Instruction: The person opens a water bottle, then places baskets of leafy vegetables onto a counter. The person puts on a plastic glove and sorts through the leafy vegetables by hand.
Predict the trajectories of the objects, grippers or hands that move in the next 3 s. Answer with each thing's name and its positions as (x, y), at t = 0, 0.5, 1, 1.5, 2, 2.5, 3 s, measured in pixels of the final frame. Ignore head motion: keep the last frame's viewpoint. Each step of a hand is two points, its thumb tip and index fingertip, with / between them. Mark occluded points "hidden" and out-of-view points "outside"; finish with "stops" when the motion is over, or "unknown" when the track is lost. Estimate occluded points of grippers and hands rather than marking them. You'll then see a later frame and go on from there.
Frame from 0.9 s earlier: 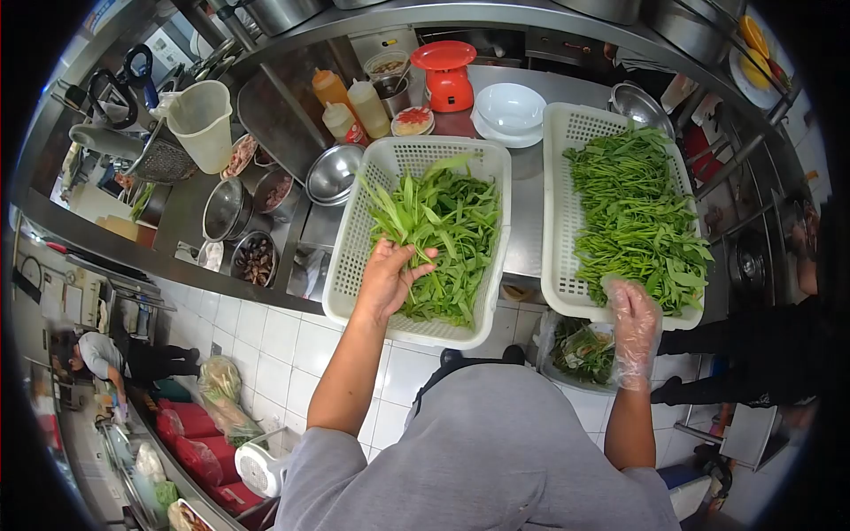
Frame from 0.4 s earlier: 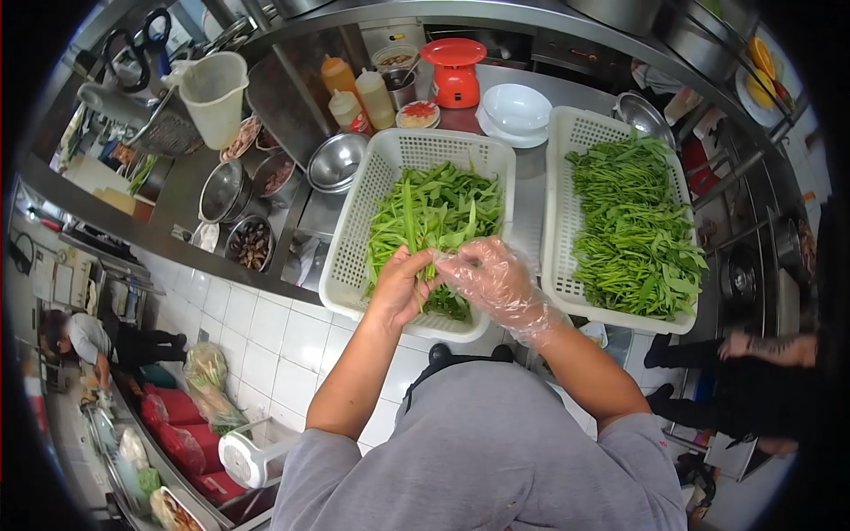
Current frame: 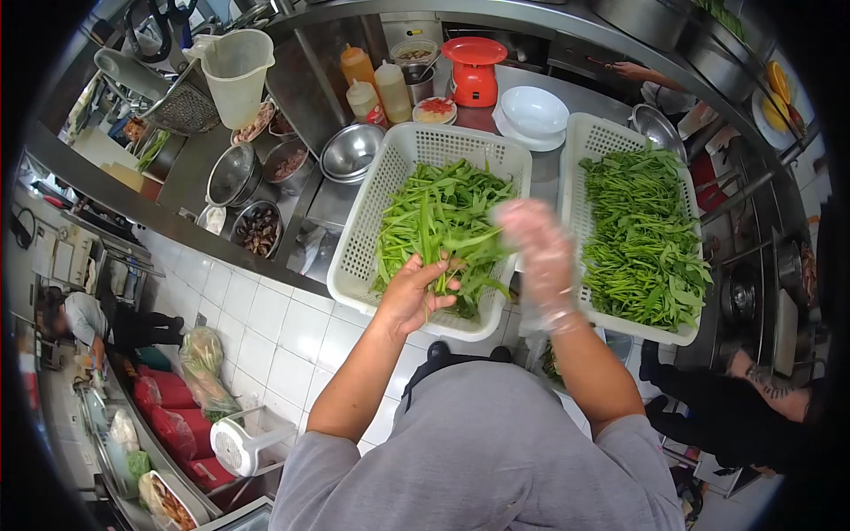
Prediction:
bunch of green leafy stalks: (441, 258) (442, 251) (478, 279) (489, 301) (513, 305) (623, 376) (606, 376)
left hand: (440, 263)/(445, 253) (450, 261)/(451, 255) (463, 292)/(470, 273) (473, 299)/(475, 284) (488, 295)/(497, 274) (603, 374)/(616, 360) (584, 396)/(592, 375)
right hand: (511, 232)/(504, 220) (527, 247)/(521, 235) (502, 262)/(496, 251) (499, 291)/(496, 276) (522, 259)/(519, 257) (738, 238)/(729, 235) (726, 276)/(721, 276)

